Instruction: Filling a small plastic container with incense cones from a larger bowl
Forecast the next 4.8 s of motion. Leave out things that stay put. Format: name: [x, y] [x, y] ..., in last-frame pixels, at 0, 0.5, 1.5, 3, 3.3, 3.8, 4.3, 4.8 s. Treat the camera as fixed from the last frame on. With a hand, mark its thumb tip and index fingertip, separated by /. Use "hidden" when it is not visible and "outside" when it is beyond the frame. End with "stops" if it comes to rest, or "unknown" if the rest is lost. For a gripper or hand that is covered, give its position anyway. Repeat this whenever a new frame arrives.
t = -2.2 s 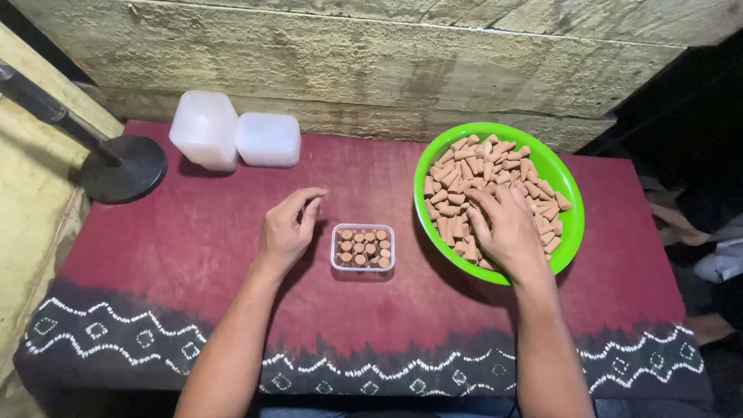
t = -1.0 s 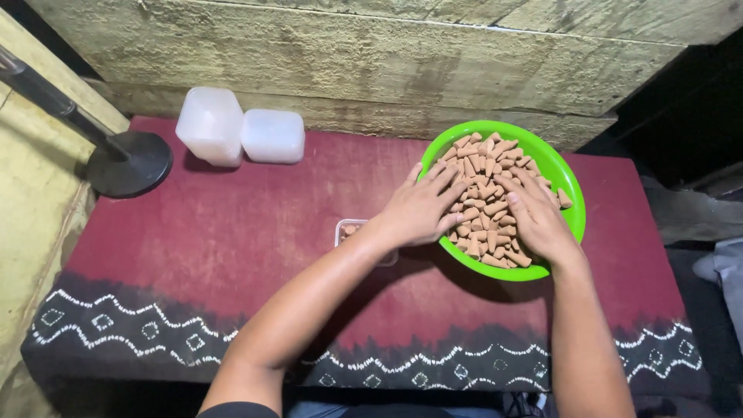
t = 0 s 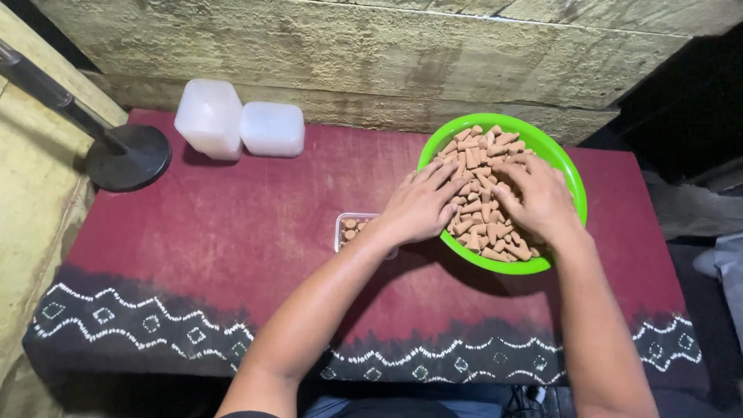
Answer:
right hand: [496, 191]/[496, 169] [479, 243]/[493, 190] [497, 217]/[498, 185] [495, 221]/[500, 190] stops

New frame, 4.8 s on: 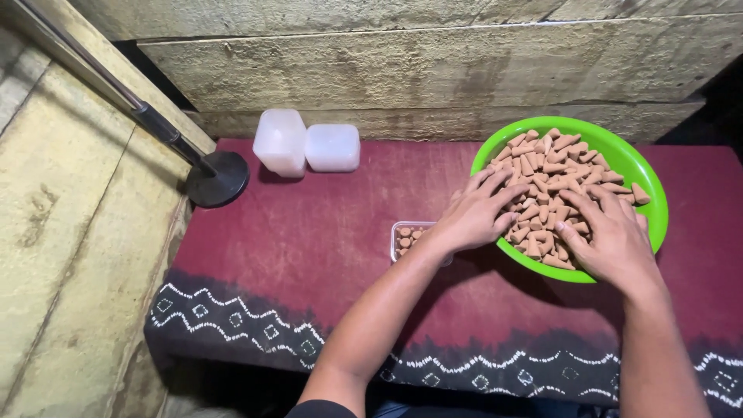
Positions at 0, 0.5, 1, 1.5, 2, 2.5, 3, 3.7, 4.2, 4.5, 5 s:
left hand: [512, 216]/[526, 185] [511, 215]/[527, 185] [511, 216]/[526, 185] [510, 214]/[526, 184] [511, 215]/[527, 184] [512, 216]/[526, 185] [525, 183]/[532, 160] [539, 216]/[551, 198] [528, 193]/[534, 162] [530, 199]/[534, 161] [510, 197]/[524, 172]
right hand: [560, 227]/[566, 194] [561, 229]/[568, 191] [561, 226]/[566, 189] [564, 225]/[568, 190] [563, 224]/[567, 189] [562, 225]/[567, 190] [573, 183]/[573, 153] [576, 227]/[560, 203] [548, 225]/[558, 174] [562, 180]/[566, 152] [565, 230]/[567, 191]

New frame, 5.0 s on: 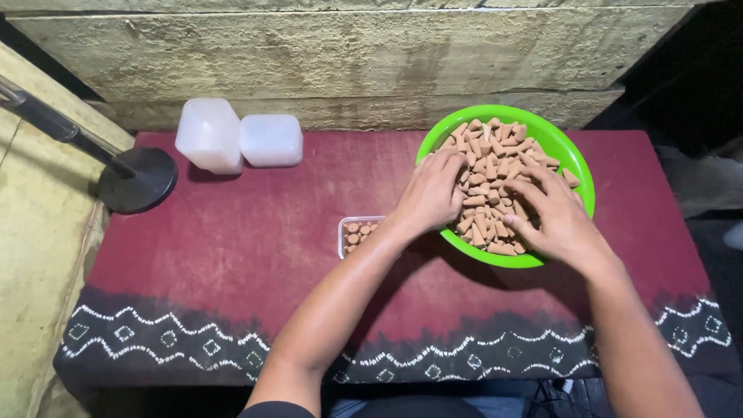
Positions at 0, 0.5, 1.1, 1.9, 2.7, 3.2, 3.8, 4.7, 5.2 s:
brown incense cone: hidden hidden [455, 173] [441, 169] [473, 169] [484, 175] [447, 153] stops
brown incense cone: hidden hidden hidden hidden [508, 168] [492, 176] hidden hidden hidden
left hand: [455, 189]/[467, 163] [481, 174]/[480, 168] [459, 175]/[461, 158] [441, 167]/[441, 157] [476, 172]/[478, 160] [482, 178]/[486, 168] [439, 151]/[441, 145] [453, 156]/[455, 146] [449, 155]/[453, 146]
right hand: [506, 219]/[507, 181] [545, 206]/[547, 184] [529, 171]/[531, 164] [468, 174]/[455, 166] [513, 169]/[510, 168] [499, 179]/[493, 178] [487, 156]/[476, 148] [484, 169]/[479, 158] [537, 151]/[534, 138]

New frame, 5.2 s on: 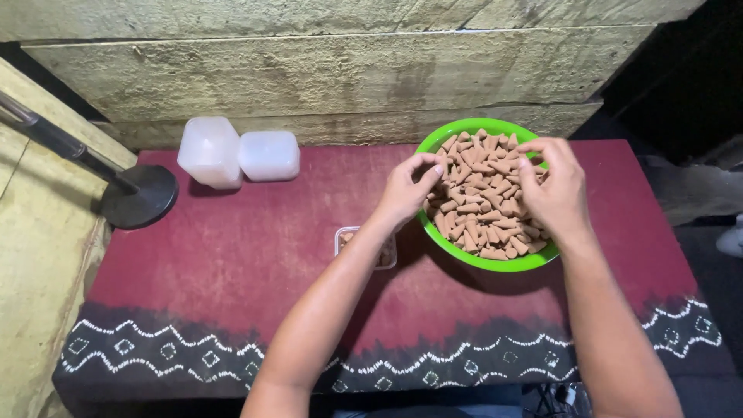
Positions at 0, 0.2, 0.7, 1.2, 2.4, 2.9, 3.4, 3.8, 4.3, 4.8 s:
brown incense cone: [442, 165] [443, 164] [441, 166] [442, 170] [457, 177] [455, 179] [453, 179] [381, 177] [356, 209] [358, 234]
brown incense cone: hidden hidden hidden hidden [490, 176] [465, 181] [468, 182] [486, 176] [419, 213] [386, 244]
left hand: [440, 167]/[443, 158] [438, 170]/[442, 164] [438, 175]/[441, 168] [439, 174]/[443, 168] [456, 181]/[459, 173] [456, 181]/[459, 171] [450, 185]/[452, 176] [380, 174]/[383, 162] [353, 209]/[351, 193] [358, 238]/[357, 220]
right hand: [523, 161]/[519, 149] [456, 226]/[445, 207] [480, 184]/[476, 171] [452, 233]/[450, 217] [494, 182]/[490, 174] [473, 184]/[467, 178] [470, 186]/[465, 178] [480, 181]/[482, 171] [423, 218]/[426, 207] [390, 254]/[385, 238]

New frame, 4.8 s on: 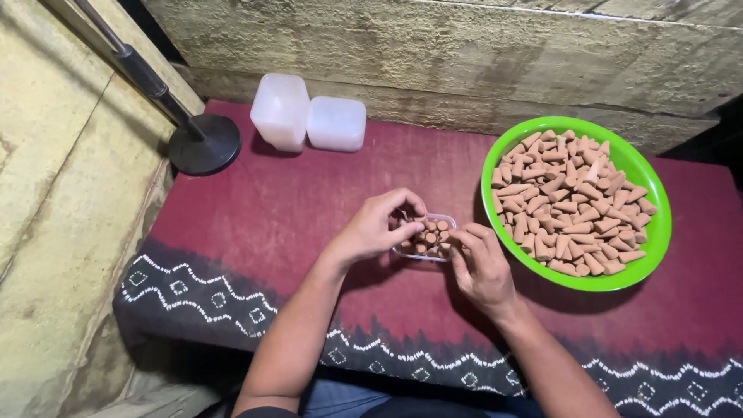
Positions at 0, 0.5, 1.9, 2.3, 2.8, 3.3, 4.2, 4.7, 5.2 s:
left hand: [422, 225]/[424, 207] [433, 259]/[429, 245] [416, 241]/[419, 237] [411, 245]/[425, 239] [408, 245]/[417, 242] [408, 245]/[416, 243] [411, 245]/[411, 243] [379, 194]/[389, 187] [389, 199]/[396, 195]
right hand: [451, 248]/[450, 231] [455, 243]/[454, 230] [452, 245]/[451, 231] [451, 244]/[449, 230] [450, 245]/[442, 234] [444, 246]/[440, 238] [440, 248]/[434, 237] [441, 253]/[436, 236] [446, 248]/[447, 234]

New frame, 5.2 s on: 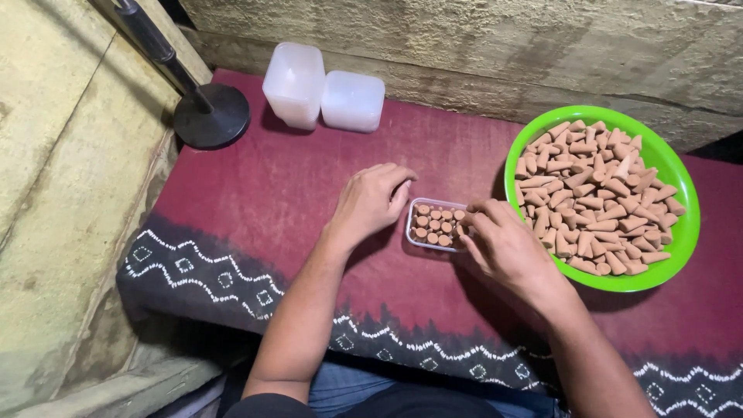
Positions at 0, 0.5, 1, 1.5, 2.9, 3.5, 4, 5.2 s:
left hand: [407, 185]/[414, 181] [410, 186]/[412, 183] [410, 185]/[409, 184] [410, 186]/[410, 184] [404, 177]/[414, 185] [612, 278]/[637, 256] [596, 188]/[611, 174] [584, 146]/[579, 125]
right hand: [463, 238]/[465, 224] [421, 238]/[418, 223] [424, 223]/[420, 208] [420, 231]/[416, 214] [618, 180]/[631, 158] [684, 202]/[690, 191] [621, 206]/[624, 182] [664, 185]/[654, 169]

